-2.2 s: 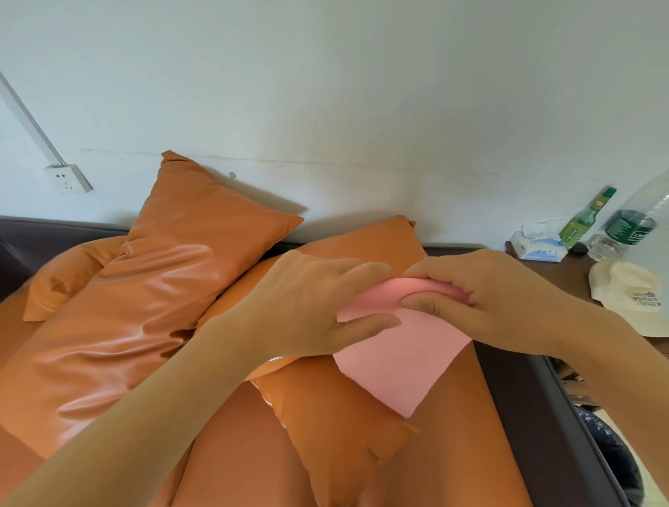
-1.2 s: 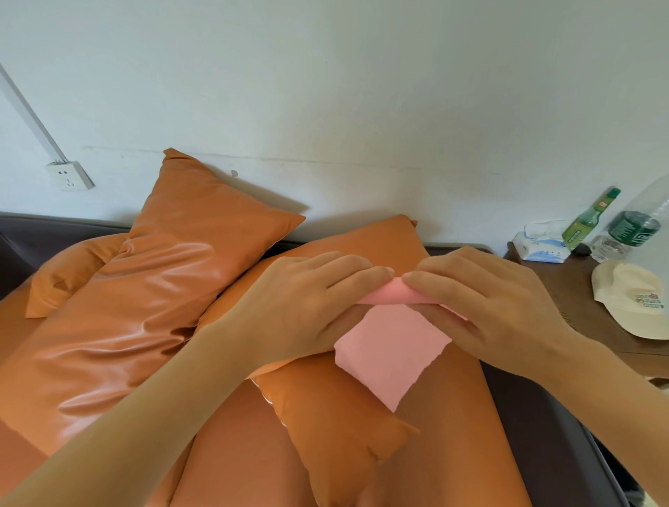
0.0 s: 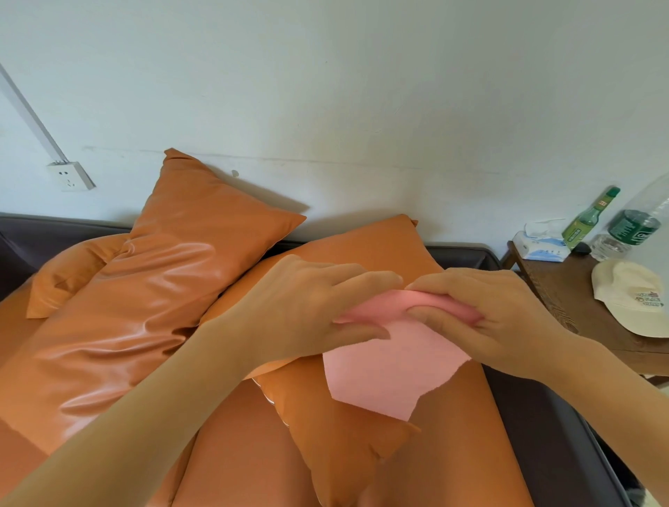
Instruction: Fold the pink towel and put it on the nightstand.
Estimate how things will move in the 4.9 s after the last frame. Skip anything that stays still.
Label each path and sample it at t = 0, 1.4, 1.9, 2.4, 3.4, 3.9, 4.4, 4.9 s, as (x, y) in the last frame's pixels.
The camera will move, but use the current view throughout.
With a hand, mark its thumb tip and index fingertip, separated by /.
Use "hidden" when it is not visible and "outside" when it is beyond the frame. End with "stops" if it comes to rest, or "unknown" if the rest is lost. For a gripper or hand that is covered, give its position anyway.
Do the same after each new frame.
pink towel: (395, 345) (376, 330) (378, 332) (387, 332) (383, 331) (383, 321) (382, 322) (391, 319)
left hand: (392, 321)/(398, 276) (368, 290)/(379, 266) (382, 299)/(381, 268) (379, 304)/(379, 273) (382, 298)/(381, 271) (369, 293)/(378, 268) (370, 291)/(379, 266) (377, 292)/(382, 267)
right hand: (418, 305)/(403, 282) (407, 297)/(409, 280) (405, 303)/(412, 276) (406, 300)/(415, 275) (401, 295)/(406, 271) (402, 293)/(402, 272) (398, 290)/(403, 265) (399, 288)/(407, 262)

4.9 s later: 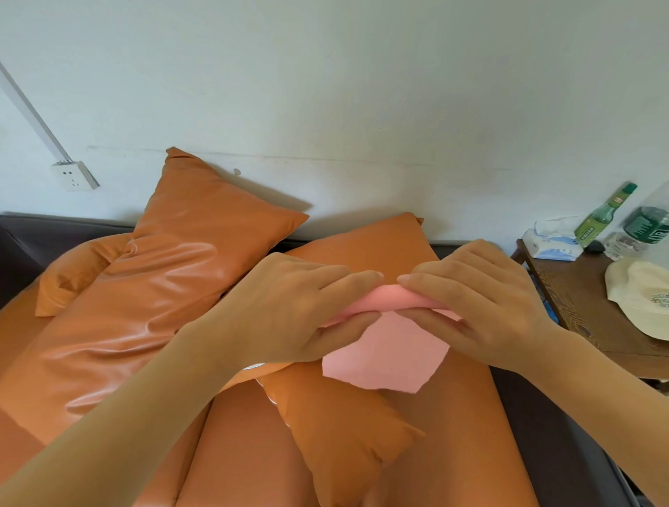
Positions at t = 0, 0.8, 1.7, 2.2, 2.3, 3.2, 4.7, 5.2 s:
pink towel: (389, 332) (375, 333) (365, 339) (372, 335) (370, 332) (358, 326) (346, 304) (341, 300)
left hand: (374, 303)/(380, 276) (356, 299)/(371, 280) (348, 301)/(359, 277) (349, 300)/(356, 274) (351, 308)/(355, 274) (331, 309)/(332, 280) (327, 304)/(330, 274) (320, 295)/(324, 268)
right hand: (398, 298)/(406, 272) (392, 305)/(390, 272) (381, 302)/(380, 275) (380, 302)/(380, 274) (383, 299)/(379, 271) (371, 302)/(367, 266) (355, 294)/(352, 264) (351, 292)/(354, 260)

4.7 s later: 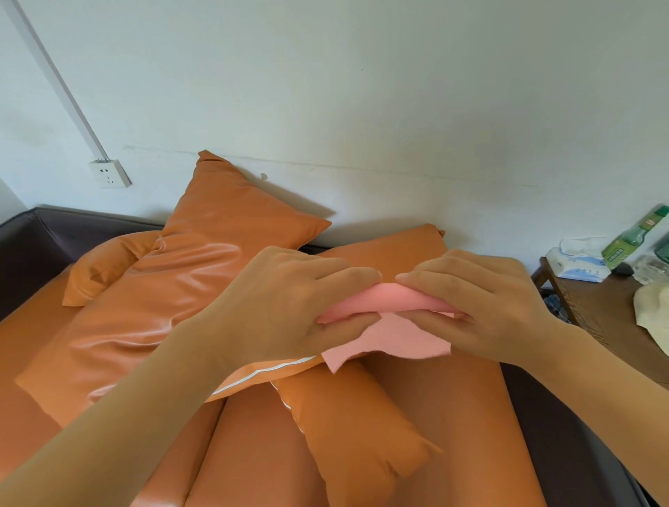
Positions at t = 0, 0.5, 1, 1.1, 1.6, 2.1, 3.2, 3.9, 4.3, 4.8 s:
pink towel: (389, 312) (385, 307) (381, 300) (380, 304) (392, 293) (392, 292) (368, 305) (357, 305) (410, 312) (584, 331)
left hand: (371, 310)/(373, 281) (365, 301)/(368, 275) (364, 296)/(367, 273) (366, 294)/(371, 270) (366, 288)/(378, 262) (371, 294)/(376, 266) (344, 292)/(354, 272) (336, 284)/(343, 278) (395, 295)/(403, 284) (576, 331)/(570, 309)
right hand: (397, 301)/(398, 272) (395, 300)/(402, 268) (400, 293)/(398, 276) (400, 295)/(403, 272) (402, 288)/(408, 267) (403, 294)/(408, 265) (386, 301)/(386, 277) (362, 321)/(368, 285) (425, 318)/(421, 297) (601, 341)/(597, 317)

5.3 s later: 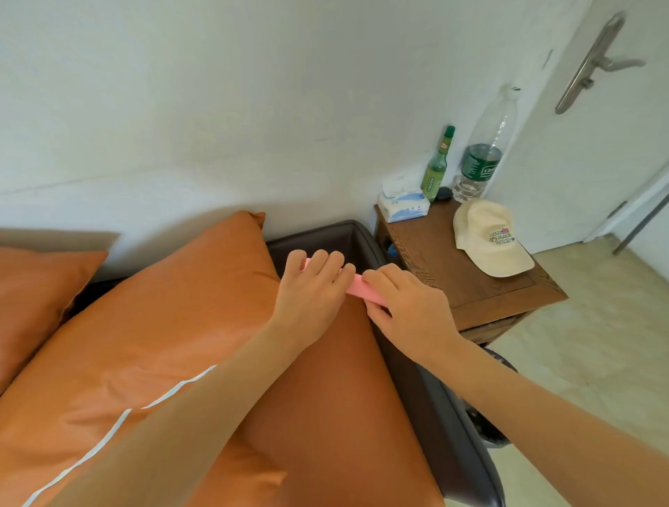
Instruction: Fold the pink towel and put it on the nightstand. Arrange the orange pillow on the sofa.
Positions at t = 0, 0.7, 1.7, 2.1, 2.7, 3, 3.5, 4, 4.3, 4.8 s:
pink towel: (358, 285) (421, 257) (405, 251) (406, 249) (407, 248) (406, 245) (409, 239) stops
left hand: (333, 274)/(339, 269) (409, 254)/(420, 241) (403, 243)/(407, 234) (396, 252)/(406, 235) (398, 255)/(404, 237) (401, 255)/(404, 237) (384, 237)/(383, 216) (329, 273)/(314, 254) (291, 321)/(271, 297) (191, 409)/(164, 371)
right hand: (368, 295)/(365, 280) (431, 259)/(432, 244) (405, 255)/(411, 240) (407, 252)/(411, 239) (408, 250)/(412, 240) (408, 251)/(411, 240) (396, 241)/(394, 226) (343, 257)/(335, 236) (316, 296)/(303, 274) (234, 378)/(216, 354)

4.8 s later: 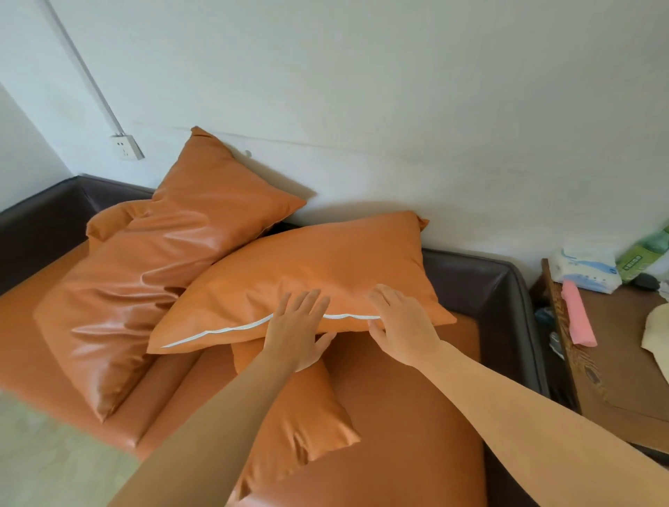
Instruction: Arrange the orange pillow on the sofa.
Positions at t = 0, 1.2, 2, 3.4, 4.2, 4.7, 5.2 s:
large orange pillow with white zipper: (308, 277) (322, 299) (326, 322) (318, 322) (329, 307) stops
small orange pillow: (298, 408) (298, 408) (298, 408) (298, 408) (298, 408) (270, 371) (260, 379)
left hand: (336, 327)/(329, 291) (282, 244)/(281, 228) (300, 272)/(300, 257) (316, 262)/(313, 253) (295, 312)/(289, 285) (282, 371)/(251, 348) (281, 388)/(258, 356)
right hand: (373, 325)/(368, 299) (299, 252)/(310, 227) (325, 271)/(335, 282) (332, 279)/(336, 289) (308, 322)/(313, 301) (277, 400)/(291, 358) (265, 410)/(281, 365)

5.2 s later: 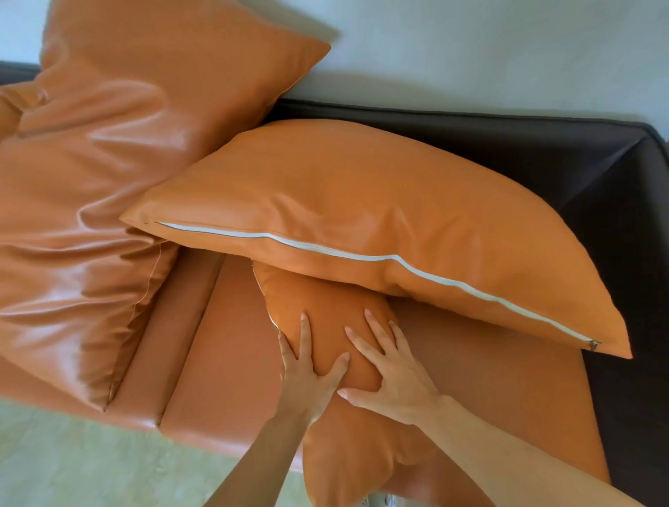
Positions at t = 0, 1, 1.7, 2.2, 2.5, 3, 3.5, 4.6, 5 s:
large orange pillow with white zipper: (382, 220) (382, 220) (382, 220) (382, 220) (382, 220) (382, 220) (382, 220) (382, 223) (376, 232)
small orange pillow: (345, 376) (335, 426) (307, 442) (300, 441) (334, 464) (442, 463) (461, 440) (503, 415) (512, 424)
left hand: (350, 355)/(304, 314) (338, 419)/(307, 367) (316, 447)/(261, 398) (321, 471)/(267, 388) outside/(317, 414) (431, 479)/(421, 414) (422, 404)/(432, 311) (371, 280)/(391, 206) (368, 264)/(378, 232)
right hand: (339, 395)/(346, 325) (346, 435)/(350, 372) (305, 480)/(317, 393) (302, 487)/(315, 392) (318, 504)/(333, 432) (409, 499)/(466, 409) (438, 439)/(483, 379) (452, 442)/(475, 346) (462, 441)/(484, 353)

